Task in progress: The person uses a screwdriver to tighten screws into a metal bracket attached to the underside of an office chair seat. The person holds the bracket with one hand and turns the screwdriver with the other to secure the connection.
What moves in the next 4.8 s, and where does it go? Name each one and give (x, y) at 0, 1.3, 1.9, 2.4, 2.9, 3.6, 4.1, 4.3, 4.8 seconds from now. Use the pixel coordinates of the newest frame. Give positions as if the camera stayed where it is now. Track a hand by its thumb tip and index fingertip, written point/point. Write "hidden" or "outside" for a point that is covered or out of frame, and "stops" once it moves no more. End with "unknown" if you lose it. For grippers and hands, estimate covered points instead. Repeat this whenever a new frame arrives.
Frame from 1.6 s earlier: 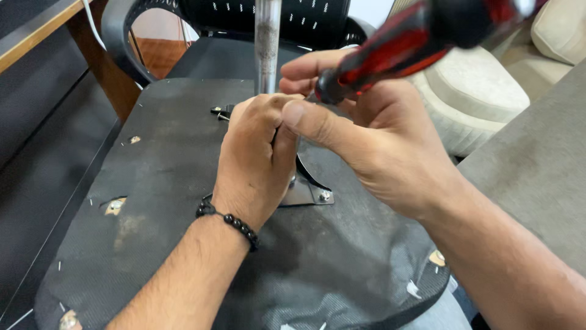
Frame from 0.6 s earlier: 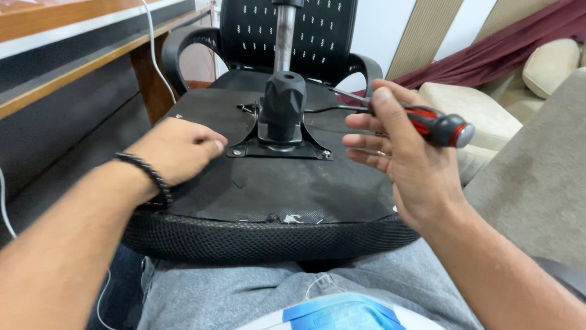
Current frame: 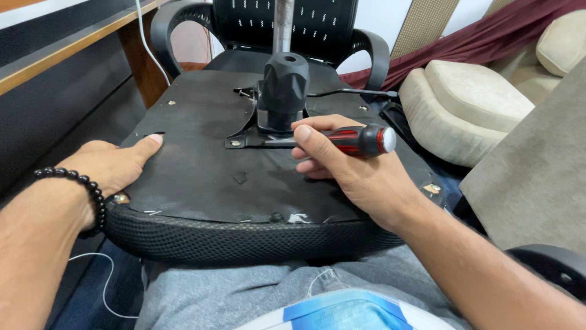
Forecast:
red and black screwdriver: (334, 140) (286, 130) (285, 113) (280, 101) (261, 104) (290, 109) (285, 105) (301, 106) (299, 136)
black chair seat with metal bracket: (270, 165) (284, 196) stops
left hand: (153, 138)/(138, 180) (261, 165)/(267, 162) (271, 158)/(273, 155) (268, 153)/(273, 153) (258, 154)/(264, 149) (277, 156)/(266, 157) (274, 159)/(264, 158) (281, 159)/(268, 160) (282, 163)/(276, 156)
right hand: (306, 132)/(299, 133) (264, 151)/(265, 136) (261, 137)/(260, 137) (265, 131)/(273, 134) (258, 145)/(281, 112) (272, 134)/(278, 129) (272, 134)/(268, 130) (288, 114)/(289, 108) (331, 24)/(338, 94)

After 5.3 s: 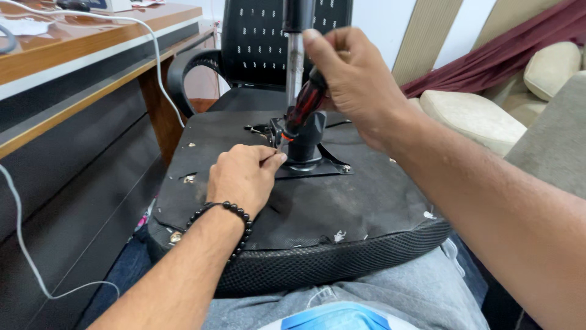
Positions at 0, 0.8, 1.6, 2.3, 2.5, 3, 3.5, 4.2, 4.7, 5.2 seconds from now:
red and black screwdriver: (302, 108) (286, 96) (284, 108) (290, 108) (299, 110) (260, 99) (252, 110) (275, 114) (277, 106) (283, 115)
left hand: (283, 155)/(277, 153) (280, 160)/(271, 155) (275, 159)/(269, 154) (274, 156)/(269, 155) (272, 155)/(268, 153) (265, 154)/(264, 159) (265, 156)/(262, 159) (271, 153)/(270, 162) (270, 150)/(267, 162) (265, 155)/(268, 158)
right hand: (309, 30)/(314, 48) (267, 101)/(298, 45) (285, 64)/(303, 48) (298, 51)/(292, 46) (328, 57)/(302, 78) (274, 41)/(254, 45) (238, 76)/(251, 51) (279, 61)/(290, 53) (268, 82)/(292, 46) (279, 81)/(313, 51)

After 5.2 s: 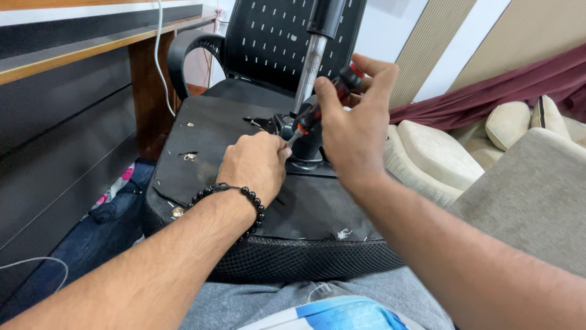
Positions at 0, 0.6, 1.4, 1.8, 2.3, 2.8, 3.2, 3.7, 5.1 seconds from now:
red and black screwdriver: (316, 114) (299, 98) (311, 100) (304, 95) (304, 95) (308, 92) (301, 89) (288, 93) (300, 96)
left hand: (286, 149)/(285, 153) (287, 145)/(280, 148) (289, 145)/(280, 148) (284, 146)/(275, 145) (284, 143)/(278, 148) (288, 145)/(277, 150) (285, 147)/(280, 152) (281, 143)/(276, 149) (284, 152)/(279, 157)
right hand: (321, 81)/(357, 61) (294, 60)/(312, 27) (289, 125)/(290, 132) (283, 131)/(281, 136) (284, 133)/(291, 125) (288, 131)/(278, 136) (291, 130)/(275, 128) (279, 133)/(275, 141) (284, 135)/(276, 131)

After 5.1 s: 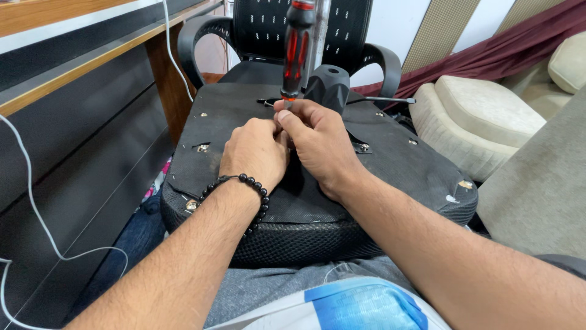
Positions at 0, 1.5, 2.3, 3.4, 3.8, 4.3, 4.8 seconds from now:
red and black screwdriver: (294, 69) (292, 69) (299, 72) (301, 81) (291, 71) (298, 75) (309, 78)
right hand: (282, 115)/(275, 111) (283, 114)/(277, 115) (285, 118)/(272, 116) (280, 125)/(271, 123) (281, 118)/(272, 117) (280, 118)/(280, 123) (282, 117)/(282, 124)

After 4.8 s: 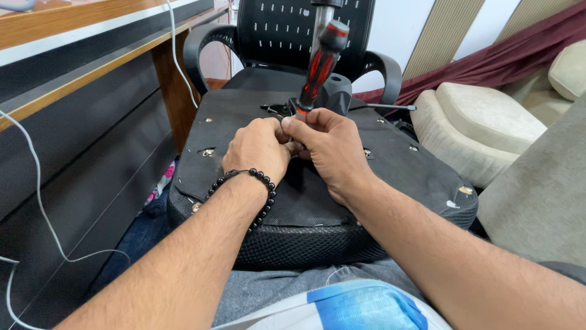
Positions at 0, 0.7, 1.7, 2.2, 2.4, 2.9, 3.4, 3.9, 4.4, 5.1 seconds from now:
red and black screwdriver: (314, 82) (314, 82) (303, 75) (321, 78) (317, 77) (315, 78) stops
right hand: (287, 121)/(287, 127) (289, 117)/(281, 124) (290, 116)/(279, 119) (300, 113)/(287, 118) (293, 114)/(293, 124) (292, 117)/(295, 122) (294, 118)/(286, 119) (290, 122)/(283, 126) stops

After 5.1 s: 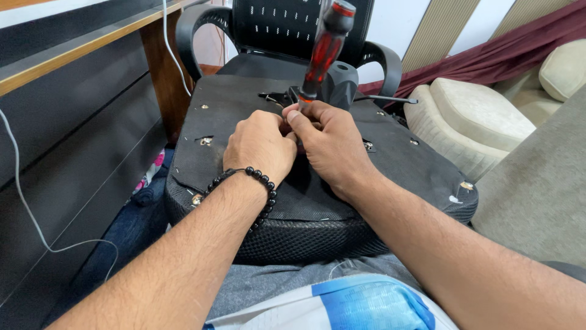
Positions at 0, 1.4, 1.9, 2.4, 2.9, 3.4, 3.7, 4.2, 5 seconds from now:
red and black screwdriver: (317, 72) (317, 74) (325, 78) (303, 70) (308, 69) (313, 68) (308, 71) (305, 73) (297, 76)

